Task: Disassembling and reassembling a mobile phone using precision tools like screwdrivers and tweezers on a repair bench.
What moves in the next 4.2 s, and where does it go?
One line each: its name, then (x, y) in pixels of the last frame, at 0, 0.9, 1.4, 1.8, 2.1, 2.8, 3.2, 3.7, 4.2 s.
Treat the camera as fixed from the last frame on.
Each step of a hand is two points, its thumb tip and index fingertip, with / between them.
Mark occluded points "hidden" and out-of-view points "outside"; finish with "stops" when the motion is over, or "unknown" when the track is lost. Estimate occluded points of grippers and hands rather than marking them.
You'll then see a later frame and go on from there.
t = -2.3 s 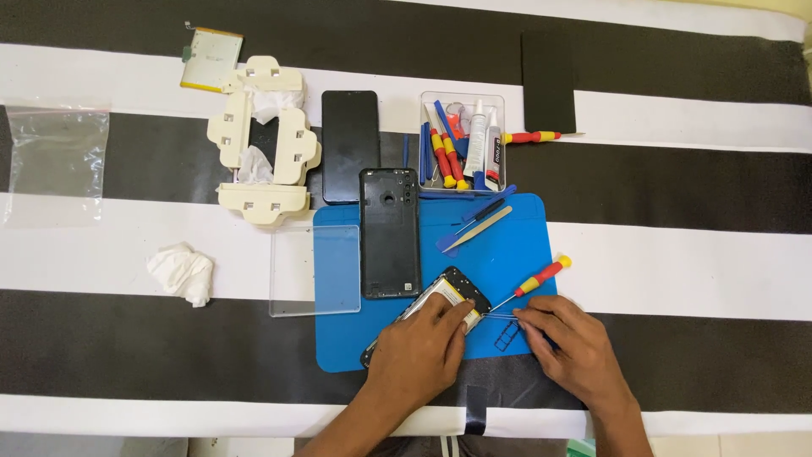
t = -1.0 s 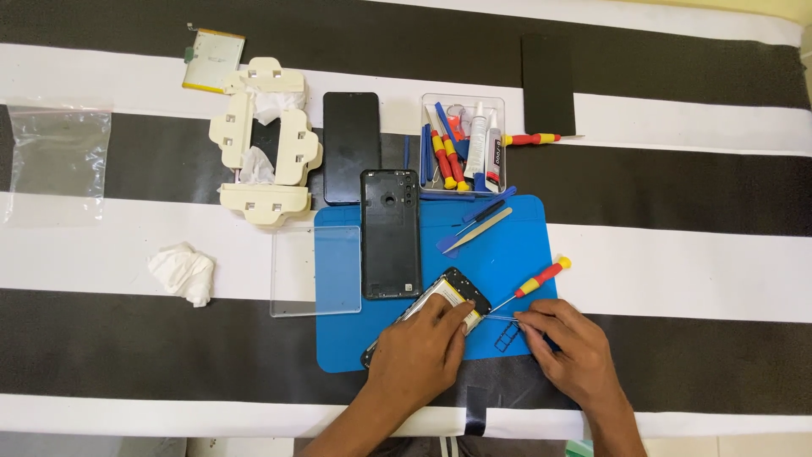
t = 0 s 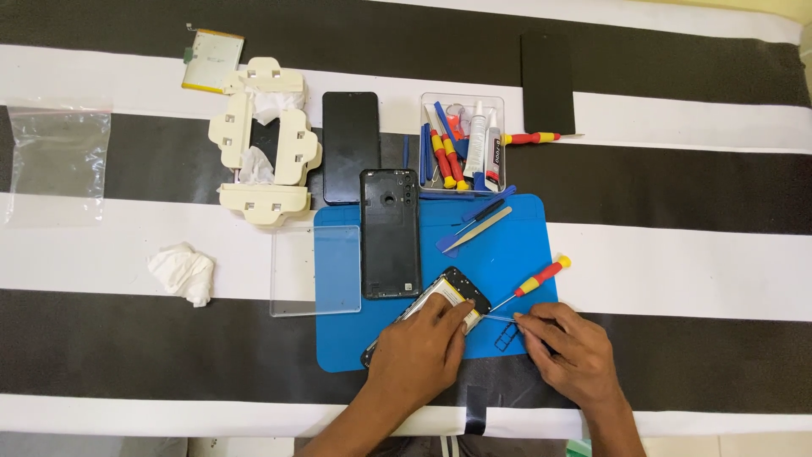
metal tweezers: (510, 321) (499, 347) (492, 342) (502, 345) (516, 328) (522, 325) (541, 331) (618, 333) (613, 339)
left hand: (463, 329)/(471, 303) (463, 329)/(470, 303) (463, 331)/(469, 302) (463, 331)/(470, 304) (465, 332)/(473, 307) (471, 340)/(481, 310) (465, 345)/(480, 312) stops
right hand: (522, 331)/(518, 319) (510, 364)/(508, 344) (507, 359)/(500, 338) (512, 356)/(509, 343) (520, 335)/(519, 320) (514, 334)/(515, 319) (529, 338)/(530, 322) (586, 328)/(589, 312) (590, 303)/(579, 272)

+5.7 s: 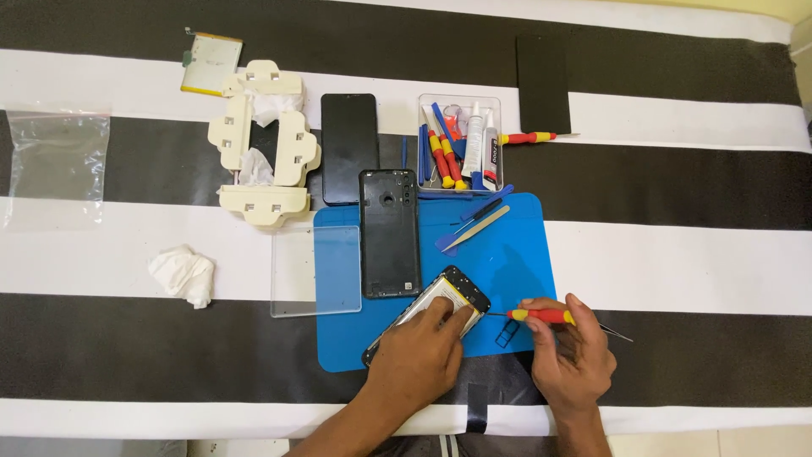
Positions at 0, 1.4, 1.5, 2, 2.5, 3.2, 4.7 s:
red and yellow screwdriver: (538, 316) (528, 315) (529, 311) (516, 320) (510, 317) (502, 317) (517, 317)
right hand: (531, 322)/(565, 298) (514, 321)/(543, 305) (519, 315)/(547, 296) (529, 325)/(529, 305) (502, 323)/(515, 306) (490, 340)/(501, 313) (534, 323)/(529, 305)

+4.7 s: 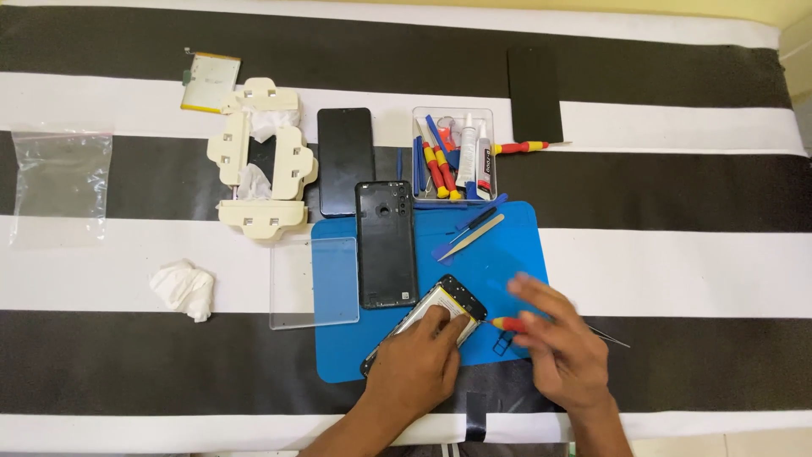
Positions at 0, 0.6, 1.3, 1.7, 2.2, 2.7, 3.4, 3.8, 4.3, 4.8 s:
red and yellow screwdriver: (510, 325) (520, 329) (519, 329) (520, 341) (509, 353) (531, 398) (648, 347) (648, 353) (601, 312) (572, 358)
phone body with battery: (425, 320) (425, 320) (426, 320) (426, 322) (425, 320) (426, 321) (435, 328) (435, 353) (431, 340) (419, 348)
left hand: (457, 347)/(466, 316) (456, 345)/(466, 317) (458, 347)/(467, 317) (455, 345)/(467, 317) (455, 346)/(465, 317) (457, 344)/(467, 317) (449, 353)/(456, 339) (389, 363)/(406, 346) (388, 369)/(396, 342) (373, 343)/(374, 313)
right hand: (528, 331)/(522, 313) (510, 325)/(502, 326) (523, 319)/(525, 304) (525, 325)/(509, 307) (519, 323)/(493, 299) (520, 319)/(525, 296) (624, 303)/(658, 290) (624, 307)/(656, 293) (586, 288)/(599, 279) (422, 273)/(437, 267)

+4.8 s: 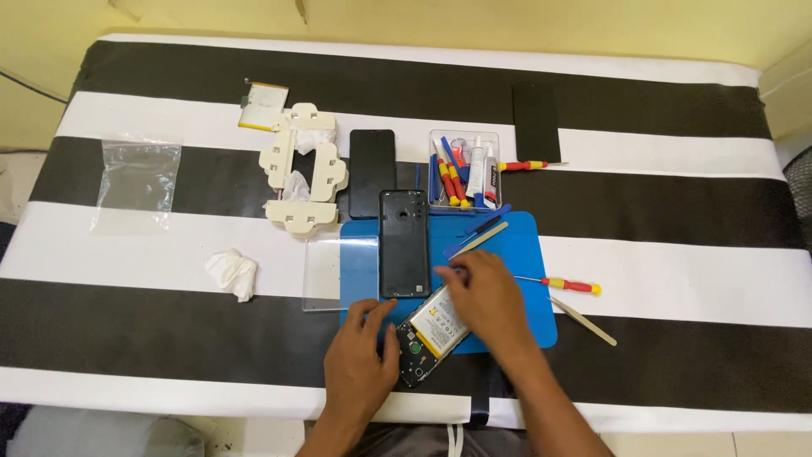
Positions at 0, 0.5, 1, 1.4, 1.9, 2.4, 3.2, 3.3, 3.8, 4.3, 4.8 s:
phone body with battery: (431, 334) (429, 336) (435, 327) (433, 330) (428, 312) (434, 290) (437, 293) (437, 292) (445, 301) (436, 307) (434, 305)
green phone back cover with black inside: (405, 244) (403, 242) (519, 220) (567, 257) (589, 254) (517, 266) (438, 290) (436, 290) (444, 300) (436, 310) (433, 305)
left hand: (391, 327)/(393, 302) (417, 366)/(386, 334) (427, 383)/(384, 329) (419, 386)/(385, 334) (416, 355)/(380, 294) (415, 311)/(387, 259) (408, 316)/(385, 258) (407, 318)/(384, 258) (401, 316)/(394, 269) (383, 312)/(402, 299) (384, 301)/(399, 297)
right hand: (435, 270)/(448, 267) (426, 253)/(434, 260) (544, 257)/(559, 224) (582, 287)/(595, 264) (593, 286)/(596, 271) (535, 303)/(542, 282) (489, 323)/(443, 297) (492, 323)/(441, 296) (503, 295)/(523, 262) (495, 306)/(480, 293) (507, 285)/(479, 276)

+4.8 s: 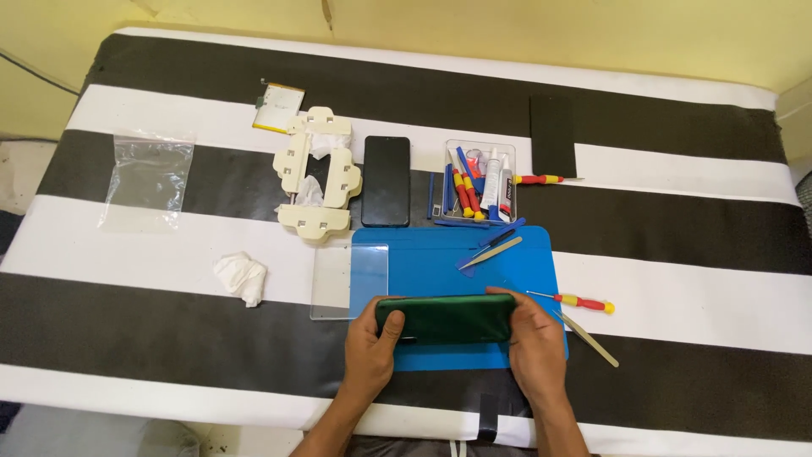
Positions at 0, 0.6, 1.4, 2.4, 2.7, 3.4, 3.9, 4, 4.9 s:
phone body with battery: (445, 319) (452, 323) (455, 325) (454, 347) (473, 335) (475, 341) (463, 328) (456, 321) (449, 312)
green phone back cover with black inside: (445, 319) (452, 327) (455, 329) (454, 347) (473, 337) (475, 342) (463, 328) (456, 321) (449, 316)
left hand: (396, 313)/(410, 309) (413, 329)/(420, 317) (417, 324)/(421, 323) (417, 320)/(416, 335) (421, 324)/(428, 317) (437, 331)/(451, 331) (439, 327)/(442, 335) (431, 322)/(435, 330) (412, 306)/(383, 254)
right hand: (521, 301)/(491, 290) (502, 324)/(492, 316) (484, 334)/(488, 303) (531, 335)/(513, 313) (539, 336)/(514, 324) (508, 351)/(495, 333) (498, 322)/(482, 326) (482, 321)/(478, 317) (480, 330)/(472, 310)

